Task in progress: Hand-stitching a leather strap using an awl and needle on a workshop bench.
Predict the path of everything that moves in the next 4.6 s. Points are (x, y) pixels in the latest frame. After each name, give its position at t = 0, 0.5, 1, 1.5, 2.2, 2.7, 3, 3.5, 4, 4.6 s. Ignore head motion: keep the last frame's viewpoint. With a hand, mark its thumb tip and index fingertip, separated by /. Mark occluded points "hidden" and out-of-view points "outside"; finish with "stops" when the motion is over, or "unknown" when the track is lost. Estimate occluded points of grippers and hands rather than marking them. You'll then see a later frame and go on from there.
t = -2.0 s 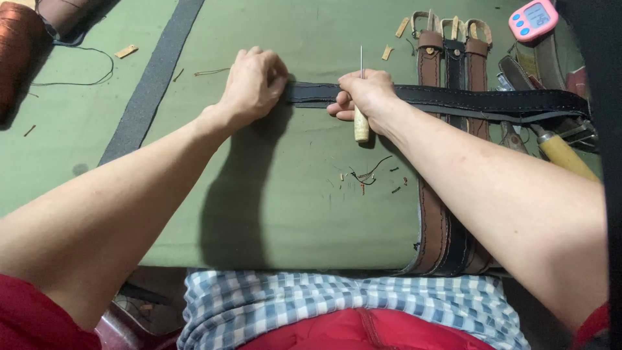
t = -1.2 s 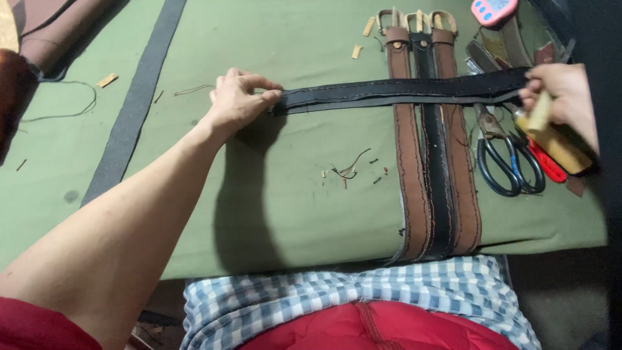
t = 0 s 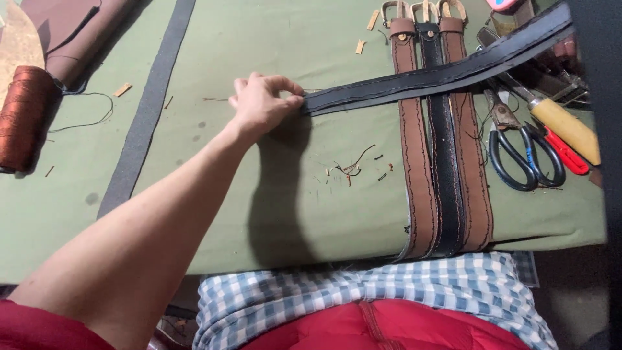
wooden-handled awl: hidden hidden (362, 85) (373, 105) (372, 104) (373, 105) (379, 109) (367, 124) stops
dark stitching thread: (220, 99) (224, 102) (222, 101) (287, 102) (296, 164) stops
left hand: (301, 101)/(299, 92) (303, 102)/(301, 93) (297, 100)/(299, 98) (279, 103)/(275, 104) (289, 91)/(293, 93) (324, 93)/(323, 95) (331, 93)/(325, 96) (330, 97)/(327, 94) (331, 98)/(326, 95) (322, 91)/(326, 95)
right hand: (600, 52)/(612, 67) (542, 36)/(553, 48) (344, 92)/(346, 83) (343, 93)/(347, 86) (345, 92)/(348, 85) (345, 93)/(349, 85) (352, 68)/(353, 73) (344, 104)/(340, 81) (345, 107)/(340, 83) (343, 102)/(336, 84)

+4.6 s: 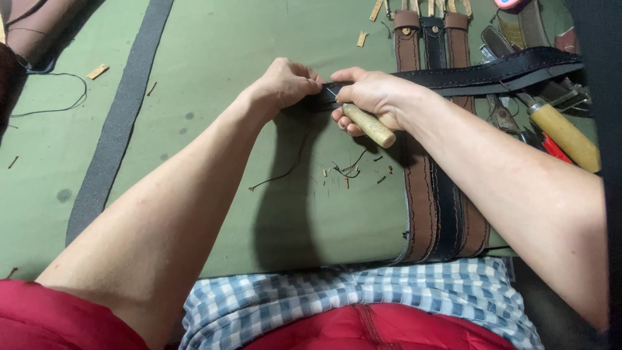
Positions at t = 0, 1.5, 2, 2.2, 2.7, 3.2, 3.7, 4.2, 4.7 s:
wooden-handled awl: (364, 122) (360, 132) (367, 126) (357, 122) (364, 135) (359, 133) (355, 128) (349, 132) (346, 136)
left hand: (318, 86)/(323, 90) (321, 91)/(322, 88) (326, 83)/(326, 84) (323, 80)/(324, 81) (324, 89)/(324, 85) (313, 76)/(315, 82) (311, 76)/(317, 78) (324, 88)/(321, 85) (318, 80)/(314, 82)
right hand: (341, 100)/(333, 79) (328, 92)/(334, 83) (337, 100)/(336, 64) (329, 94)/(341, 61) (339, 99)/(339, 86) (336, 100)/(338, 87) (342, 101)/(337, 82) (324, 108)/(336, 79) (326, 108)/(334, 80)

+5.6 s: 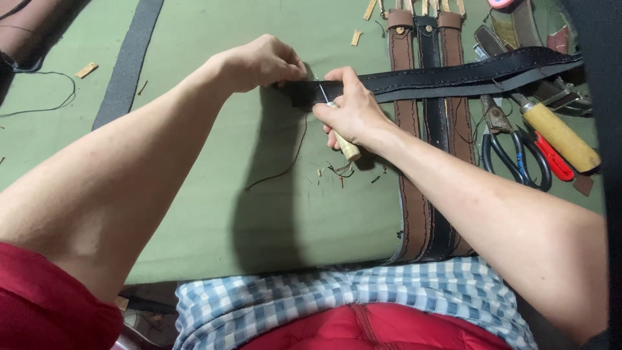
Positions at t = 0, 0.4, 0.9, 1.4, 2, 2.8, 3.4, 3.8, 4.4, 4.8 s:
left hand: (300, 76)/(303, 79) (313, 75)/(305, 72) (320, 67)/(311, 67) (309, 77)/(301, 80) (291, 67)/(290, 71) (311, 83)/(308, 85) (316, 82)/(313, 87) (311, 82)/(311, 81) (307, 81)/(309, 78) (306, 78)/(307, 80)
right hand: (322, 110)/(328, 82) (325, 113)/(329, 81) (324, 112)/(329, 83) (324, 112)/(327, 83) (323, 111)/(328, 82) (324, 112)/(327, 80) (322, 113)/(331, 83) (319, 114)/(321, 86) (317, 103)/(321, 80) (316, 100)/(318, 71)

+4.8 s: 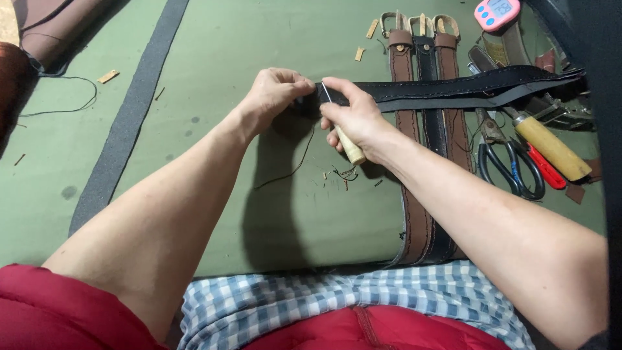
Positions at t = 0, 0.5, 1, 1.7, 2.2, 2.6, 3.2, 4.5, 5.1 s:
black stitched leather strap: (439, 94) (436, 94) (434, 93) (432, 93) (431, 94) (431, 93) (433, 93) (423, 90) (432, 93)
wooden-handled awl: (346, 139) (345, 142) (348, 138) (350, 134) (351, 124) (356, 114) (379, 128) (461, 133) (461, 133)
dark stitching thread: (298, 165) (298, 165) (298, 165) (298, 165) (298, 165) (298, 165) (298, 165) (296, 161) (317, 102)
left hand: (313, 89)/(314, 90) (313, 86)/(308, 94) (317, 86)/(309, 93) (316, 87)/(309, 92) (316, 86)/(309, 91) (314, 86)/(311, 91) (313, 82)/(312, 89) (292, 86)/(285, 87) (306, 117)/(301, 120)
right hand: (323, 107)/(325, 82) (326, 109)/(324, 77) (330, 110)/(323, 78) (333, 108)/(324, 76) (333, 95)/(326, 72) (329, 89)/(330, 94) (358, 97)/(356, 90) (328, 97)/(328, 90) (342, 89)/(330, 80)

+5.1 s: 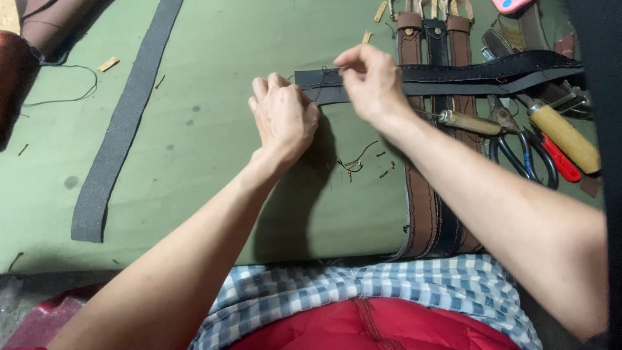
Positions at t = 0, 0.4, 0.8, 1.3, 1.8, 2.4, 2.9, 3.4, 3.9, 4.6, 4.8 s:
dark stitching thread: (321, 89) (326, 99) (318, 79) (313, 62) (326, 67) stops
left hand: (310, 105)/(305, 108) (322, 102)/(322, 103) (293, 93)/(294, 101) (314, 65)/(309, 76) (313, 70)/(311, 79) (319, 79)/(320, 79) (319, 75)/(318, 75) stops
right hand: (347, 75)/(334, 66) (335, 102)/(327, 95) (346, 74)/(340, 72) (315, 63)/(314, 64) (336, 67)/(341, 68) (330, 68)/(334, 68) (326, 70)/(330, 68) (325, 71)/(330, 68) (331, 64)/(335, 65) (323, 72)/(329, 71) (327, 72)/(330, 72)

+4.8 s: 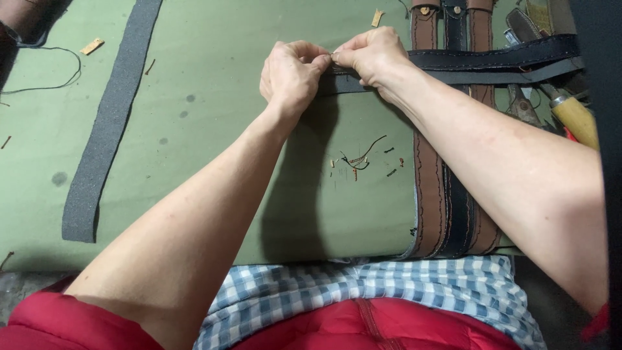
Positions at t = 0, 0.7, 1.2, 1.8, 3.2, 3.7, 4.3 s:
left hand: (328, 57)/(327, 58) (326, 56)/(326, 56) (322, 57)/(324, 59) (324, 57)/(323, 58) (318, 66)/(325, 60) (324, 60)/(323, 59) (326, 60)/(325, 65)
right hand: (333, 57)/(336, 56) (332, 56)/(336, 55) (340, 47)/(346, 50) (330, 52)/(333, 53) stops

